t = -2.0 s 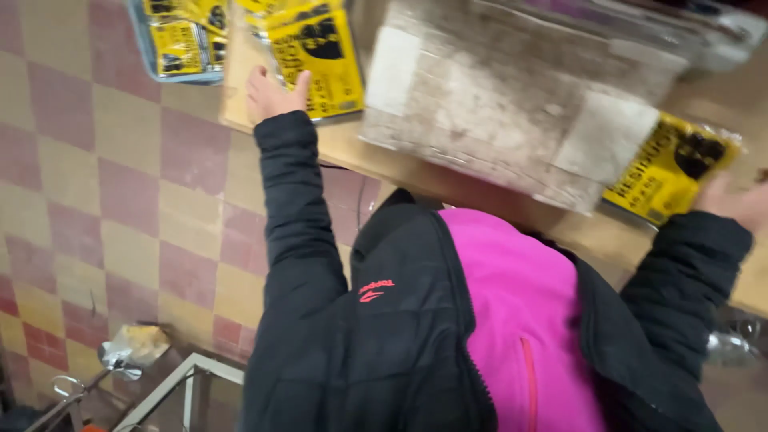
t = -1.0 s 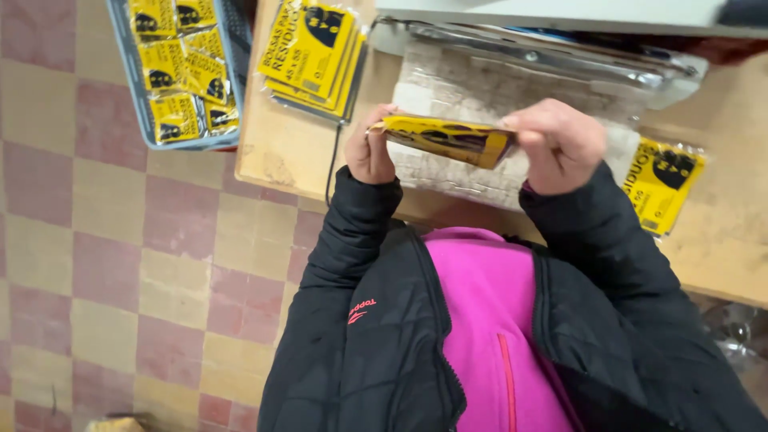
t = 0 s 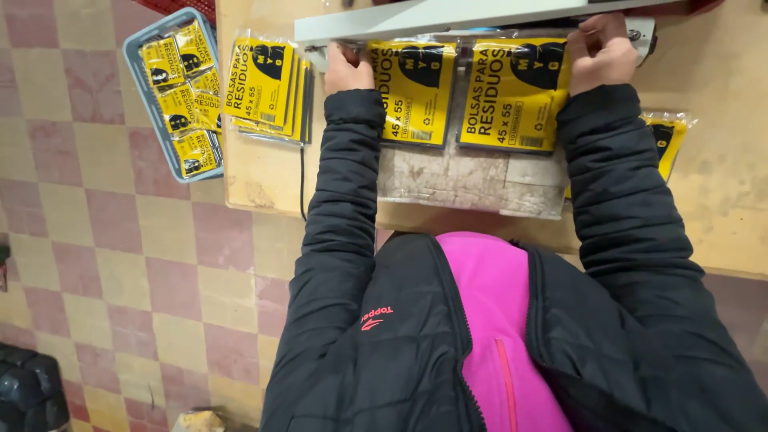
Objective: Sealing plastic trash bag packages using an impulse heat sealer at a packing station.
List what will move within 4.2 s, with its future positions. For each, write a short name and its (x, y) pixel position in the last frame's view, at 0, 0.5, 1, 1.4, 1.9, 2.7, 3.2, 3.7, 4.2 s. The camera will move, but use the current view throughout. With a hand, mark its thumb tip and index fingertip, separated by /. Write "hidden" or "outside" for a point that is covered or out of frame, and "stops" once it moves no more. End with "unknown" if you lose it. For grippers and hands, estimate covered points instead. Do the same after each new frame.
impulse heat sealer arm: (480, 17) (480, 17) (495, 16) (487, 42) (473, 47) (468, 43) (476, 38) (487, 18) (453, 18)
yellow trash bag package: (412, 94) (413, 100) (417, 96) (417, 105) (409, 106) (409, 106) (411, 98) (414, 85) (427, 86)
yellow trash bag package: (514, 96) (509, 102) (511, 103) (511, 103) (511, 103) (511, 103) (511, 103) (511, 103) (525, 65)
left hand: (364, 48)/(350, 53) (362, 57)/(352, 58) (436, 141)/(420, 115) (430, 156)/(425, 137) (258, 89)/(217, 80) (284, 81)/(264, 74) (400, 97)/(362, 79) (408, 95)/(366, 69) (406, 91)/(370, 75)
right hand: (578, 34)/(587, 27) (579, 45)/(594, 35) outside (520, 32)/(532, 23) (532, 34)/(540, 21) (518, 34)/(525, 30) (519, 28)/(527, 28) (512, 4)/outside (547, 56)/(590, 38)

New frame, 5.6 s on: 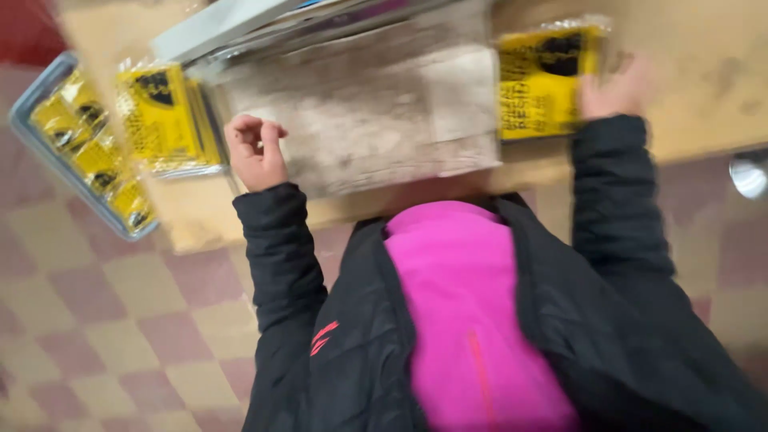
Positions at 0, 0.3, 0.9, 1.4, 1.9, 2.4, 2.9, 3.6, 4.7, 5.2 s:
yellow trash bag package: (156, 114) (175, 121) (212, 84) (218, 76) (201, 118) (351, 153) (325, 157) (335, 96) (335, 87) (332, 84)
yellow trash bag package: hidden hidden hidden hidden (214, 69) (359, 101) (411, 114) (438, 80) (436, 61) (435, 61)
left hand: (271, 123)/(260, 121) (185, 134)/(149, 138) (204, 97)/(179, 95) (207, 73)/(198, 72) (204, 133)/(173, 116) (302, 102)/(309, 103) (279, 137)/(274, 141) (275, 62)/(263, 72) (291, 91)/(286, 99) (283, 86)/(279, 91)
right hand: (599, 79)/(626, 51) (520, 76)/(527, 54) (365, 93)/(363, 81) (311, 109)/(306, 97) (258, 55)/(242, 40) (372, 85)/(365, 78) (449, 82)/(443, 82) (480, 3)/outside (487, 16)/outside (490, 15)/outside

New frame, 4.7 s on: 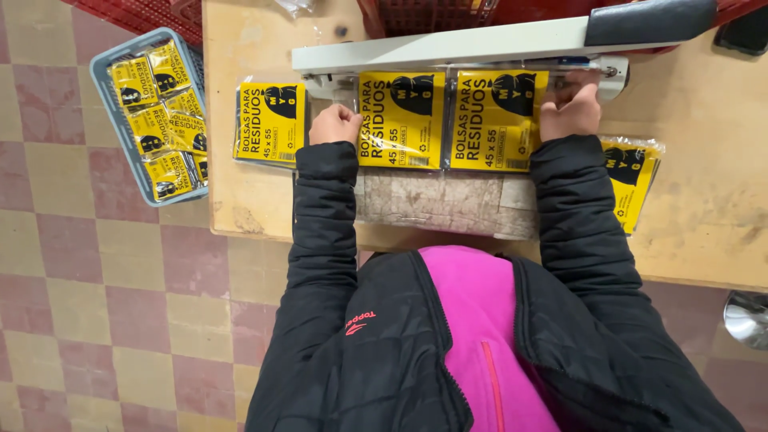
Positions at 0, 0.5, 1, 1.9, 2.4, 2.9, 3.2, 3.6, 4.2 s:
impulse heat sealer arm: (498, 42) (498, 42) (486, 43) (458, 68) (472, 79) (478, 78) (477, 77) (486, 70) (476, 56)
yellow trash bag package: (400, 120) (395, 117) (397, 113) (401, 126) (400, 136) (401, 133) (401, 132) (404, 121) (396, 119)
yellow trash bag package: (497, 120) (496, 120) (496, 132) (496, 132) (496, 132) (496, 132) (496, 132) (496, 132) (515, 77)
left hand: (359, 114)/(351, 119) (351, 107)/(346, 111) (350, 105)/(340, 112) (264, 129)/(221, 125) (377, 126)/(353, 124) (389, 131)/(357, 119) (388, 129)/(357, 119) (390, 122)/(361, 118) (378, 127)/(363, 116)
right hand: (552, 95)/(573, 75) (555, 95)/(571, 76) (504, 33)/(513, 27) (488, 69)/(504, 53) (481, 74)/(496, 62) (485, 72)/(500, 62) (485, 70)/(502, 60) (499, 56)/(507, 49) (533, 66)/(575, 46)

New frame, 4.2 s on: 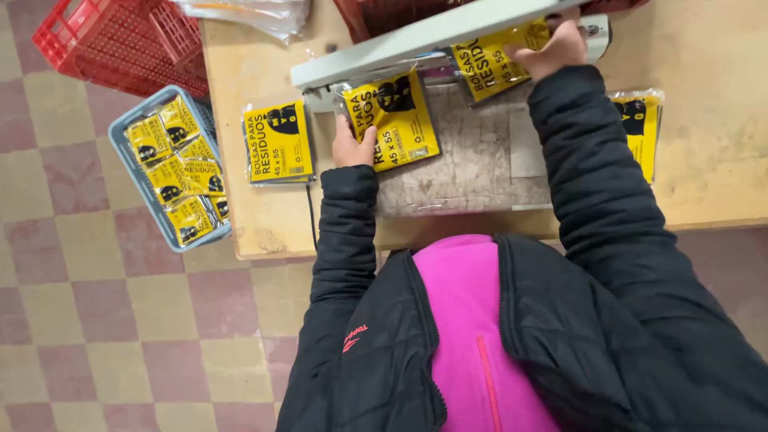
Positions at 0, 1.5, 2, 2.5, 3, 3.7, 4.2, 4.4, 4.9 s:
yellow trash bag package: (391, 120) (628, 154) stops
yellow trash bag package: (277, 142) (286, 150) (287, 159) (277, 175) (303, 195) (385, 139) stops
yellow trash bag package: hidden hidden (296, 164) (297, 159) (287, 192) (474, 132) (473, 124) stops
left hand: (373, 129)/(358, 121) (282, 158)/(258, 159) (270, 169)/(259, 159) (265, 188)/(248, 180) (266, 195)/(255, 183) (338, 106)/(336, 107) (332, 114)/(319, 107) stops

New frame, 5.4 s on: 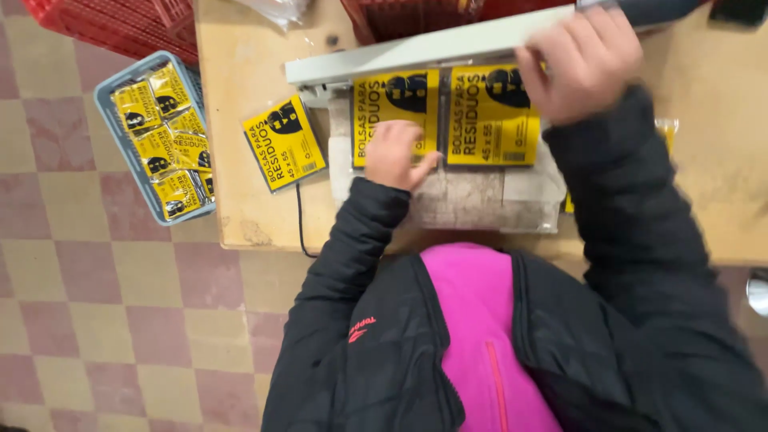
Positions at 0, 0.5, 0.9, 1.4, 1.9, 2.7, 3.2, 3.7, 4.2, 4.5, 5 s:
impulse heat sealer arm: (480, 38) (461, 74) (459, 79) (482, 65) (507, 48) (516, 61) (505, 69) (478, 82) (466, 33) stops
yellow trash bag package: (396, 118) (408, 126) (408, 126) (408, 126) (408, 126) (408, 126) (408, 126) (408, 126) (408, 126) (408, 126) (405, 99)
yellow trash bag package: (492, 115) (492, 115) (492, 115) (492, 115) (492, 115) (492, 115) (492, 115) (492, 115) (498, 106) (502, 95) (511, 90)
yellow trash bag package: hidden hidden hidden hidden outside outside outside outside (283, 130) stops
small stack of yellow trash bag packages: hidden hidden hidden hidden hidden outside outside outside (283, 136) stops
left hand: (433, 157)/(418, 139) (444, 194)/(443, 171) (285, 155)/(244, 160) outside outside outside outside unknown
right hand: (531, 50)/(548, 59) (493, 67)/(508, 51) (510, 74)/(530, 55) (502, 63)/(520, 46) (514, 48)/(531, 33) (516, 62)/(532, 48) (509, 73)/(526, 60) (510, 84)/(523, 70) (516, 100)/(546, 82) (511, 101)/(560, 74) (534, 88)/(551, 73)

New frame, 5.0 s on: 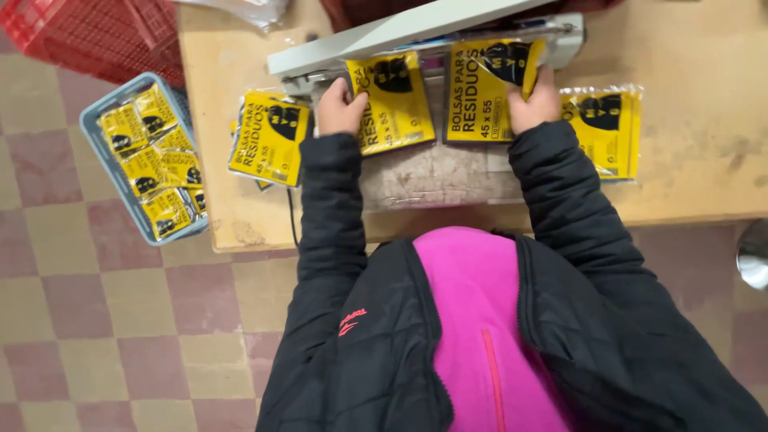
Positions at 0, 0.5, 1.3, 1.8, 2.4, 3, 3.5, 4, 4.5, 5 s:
yellow trash bag package: (391, 103) (522, 127) (575, 142) stops
yellow trash bag package: (493, 90) (558, 139) hidden hidden hidden hidden hidden hidden hidden hidden
yellow trash bag package: (270, 138) (270, 138) (269, 138) (299, 143) (330, 172) (334, 173) (377, 121) (376, 121) (376, 120) (367, 109)
yellow trash bag package: hidden hidden hidden hidden (336, 130) (458, 145) (474, 115) (466, 110) (462, 111) (458, 96)
left hand: (364, 97)/(349, 103) (486, 108)/(482, 95) (278, 125)/(263, 126) (273, 121)/(259, 118) (286, 158)/(274, 154) (309, 178)/(306, 175) (327, 87)/(323, 88) (324, 94)/(309, 92) (323, 90)/(313, 92) (465, 144)/(454, 105)
right hand: (514, 85)/(529, 69) (573, 128)/(572, 101) (553, 133)/(568, 119) (400, 165)/(398, 150) (375, 123)/(362, 120) (507, 142)/(502, 143) (518, 58)/(514, 59) (512, 56)/(523, 41) (513, 44)/(520, 31) (463, 1)/outside

